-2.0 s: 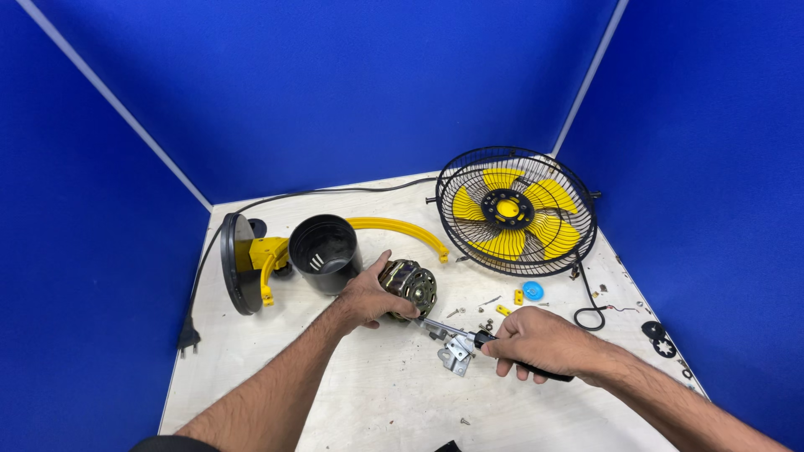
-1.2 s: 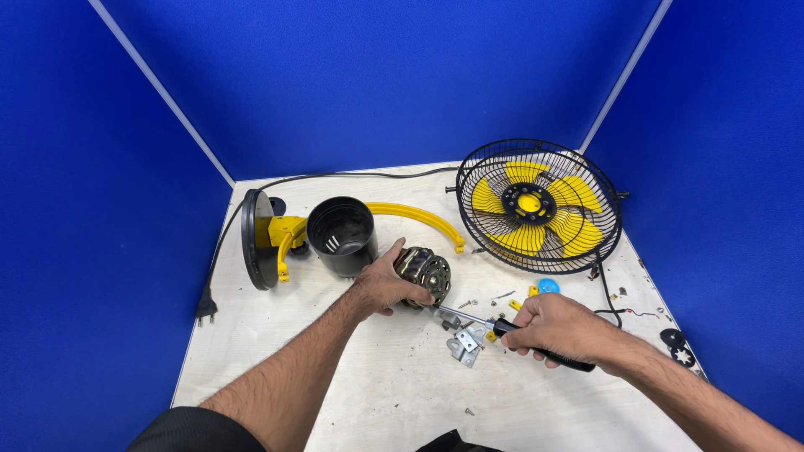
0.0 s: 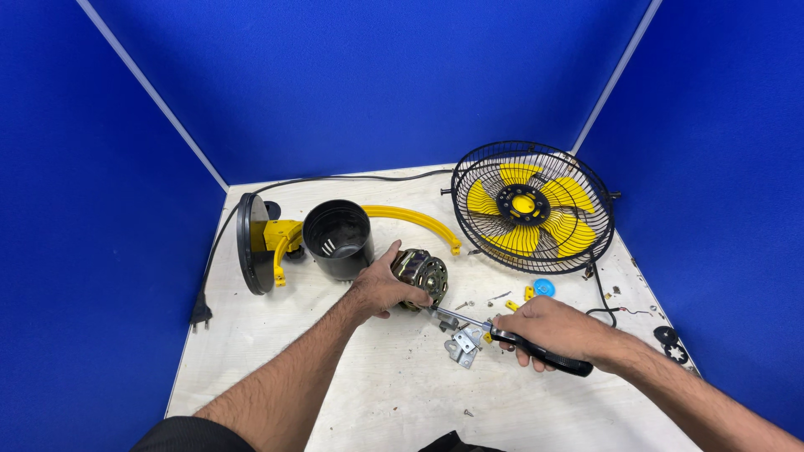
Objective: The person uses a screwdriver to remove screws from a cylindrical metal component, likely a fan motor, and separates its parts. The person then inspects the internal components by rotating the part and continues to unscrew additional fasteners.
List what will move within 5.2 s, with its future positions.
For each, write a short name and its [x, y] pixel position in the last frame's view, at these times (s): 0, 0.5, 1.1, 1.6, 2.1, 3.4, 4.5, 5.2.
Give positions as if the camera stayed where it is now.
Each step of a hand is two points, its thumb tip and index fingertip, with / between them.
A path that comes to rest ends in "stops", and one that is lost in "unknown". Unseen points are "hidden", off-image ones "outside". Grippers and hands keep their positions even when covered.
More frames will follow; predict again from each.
right hand: [498, 326]/[517, 355] [499, 331]/[525, 353] [502, 341]/[519, 347] [499, 331]/[518, 350] [496, 333]/[521, 358] [495, 335]/[489, 371] [492, 338]/[488, 357] [494, 353]/[515, 365]

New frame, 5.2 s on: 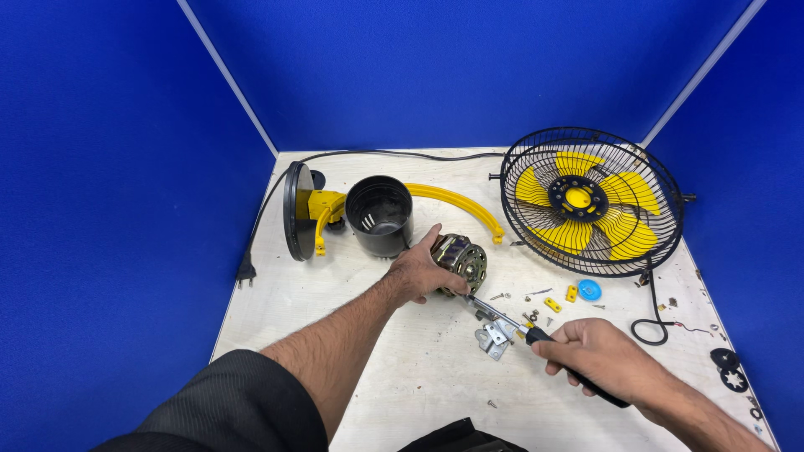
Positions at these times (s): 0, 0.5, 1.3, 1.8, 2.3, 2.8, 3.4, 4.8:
right hand: [536, 349]/[556, 364] [542, 342]/[552, 365] [539, 350]/[563, 345] [536, 345]/[558, 347] [541, 345]/[561, 348] [533, 343]/[565, 362] [549, 330]/[545, 348] [540, 330]/[530, 359]

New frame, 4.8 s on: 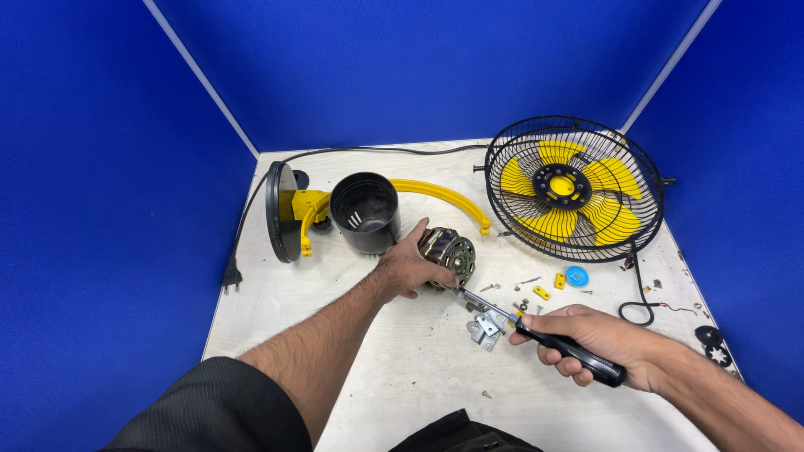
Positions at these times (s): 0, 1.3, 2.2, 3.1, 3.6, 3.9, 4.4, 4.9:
black-handled screwdriver: [540, 334] [538, 319] [536, 322] [531, 291] [481, 278] stops
right hand: [526, 318]/[517, 347] [531, 340]/[560, 347] [529, 337]/[550, 330] [499, 296]/[499, 303] [458, 291]/[467, 291] stops

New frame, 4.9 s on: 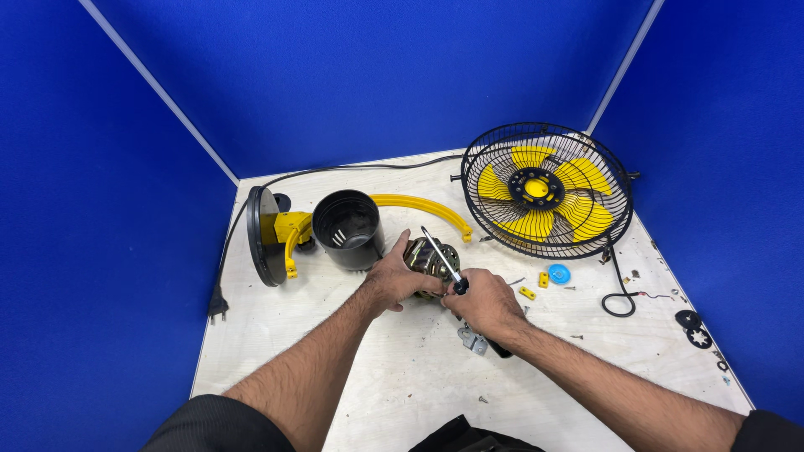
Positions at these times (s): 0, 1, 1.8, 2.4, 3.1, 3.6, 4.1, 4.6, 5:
cylindrical metal fan motor: [431, 264] [432, 265] [431, 265] [437, 272] [433, 281] [444, 280] [444, 290] [441, 288] [433, 291]
black-handled screwdriver: [462, 289] [506, 294] [487, 302] [535, 294] [531, 337] [525, 344] stops
bent metal bracket: [462, 310] [462, 310] [462, 295] [499, 280] stops
left hand: [443, 291]/[404, 233] [443, 292]/[403, 232] [444, 293]/[403, 232] [437, 309]/[419, 234] [438, 317]/[408, 259] [448, 313]/[446, 262] [452, 276]/[439, 263] [425, 265]/[427, 248] [406, 282]/[412, 265]
right hand: [447, 304]/[457, 301] [486, 298]/[490, 299] [468, 306]/[469, 301] [514, 297]/[514, 286] [518, 340]/[522, 324] [511, 347]/[508, 338] [515, 348]/[514, 341] [516, 347]/[513, 342] [518, 347]/[523, 331]

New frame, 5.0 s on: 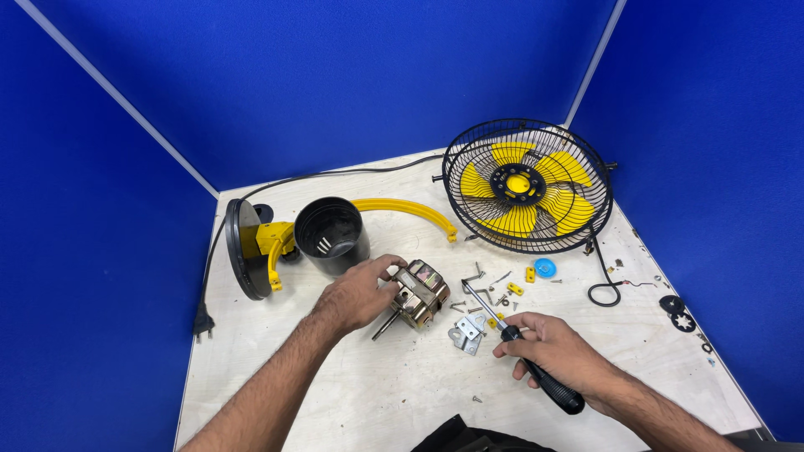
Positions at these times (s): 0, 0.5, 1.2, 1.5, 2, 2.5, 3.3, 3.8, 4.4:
cylindrical metal fan motor: [420, 294] [415, 297] [425, 283] [418, 274] [420, 268] stops
black-handled screwdriver: [518, 342] [515, 340] [501, 312] [486, 289] [486, 298] [482, 299] [486, 298] [481, 301] [478, 299]
left hand: [393, 286]/[398, 268] [406, 327]/[389, 283] [426, 307]/[400, 277] [426, 287]/[394, 257] [433, 272]/[402, 249] [442, 270]/[406, 245] stops
right hand: [506, 344]/[511, 328] [500, 339]/[499, 329] [494, 319]/[489, 313] [480, 296]/[479, 276] [484, 301]/[480, 290] [477, 302]/[475, 288] [477, 290]/[476, 307] [467, 289]/[460, 314] [464, 293]/[463, 316]

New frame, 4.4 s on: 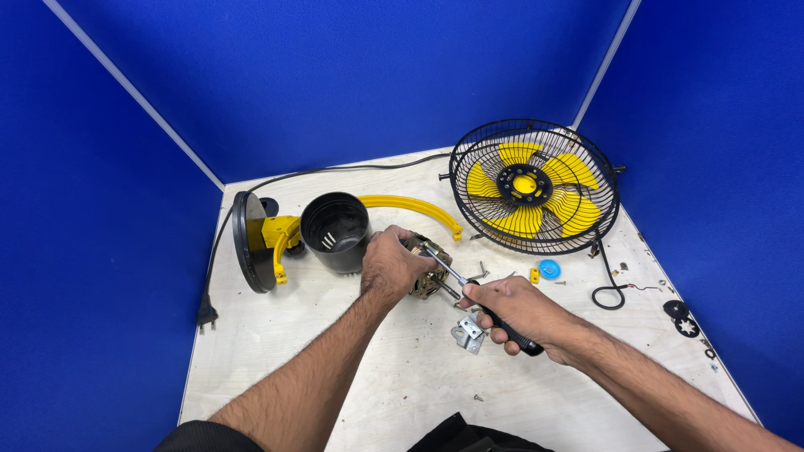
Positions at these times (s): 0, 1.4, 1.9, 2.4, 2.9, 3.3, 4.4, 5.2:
black-handled screwdriver: [481, 298] [500, 300] [492, 295] [488, 297] stops
left hand: [445, 267]/[408, 244] [452, 273]/[425, 238] [447, 268]/[419, 241] [446, 268]/[414, 239] stops
right hand: [468, 291]/[466, 314] [490, 292]/[494, 319] [479, 306]/[498, 304] [476, 287]/[482, 308] [472, 292]/[479, 311] [474, 287]/[479, 313] [472, 293]/[480, 314] [479, 284]/[477, 312]

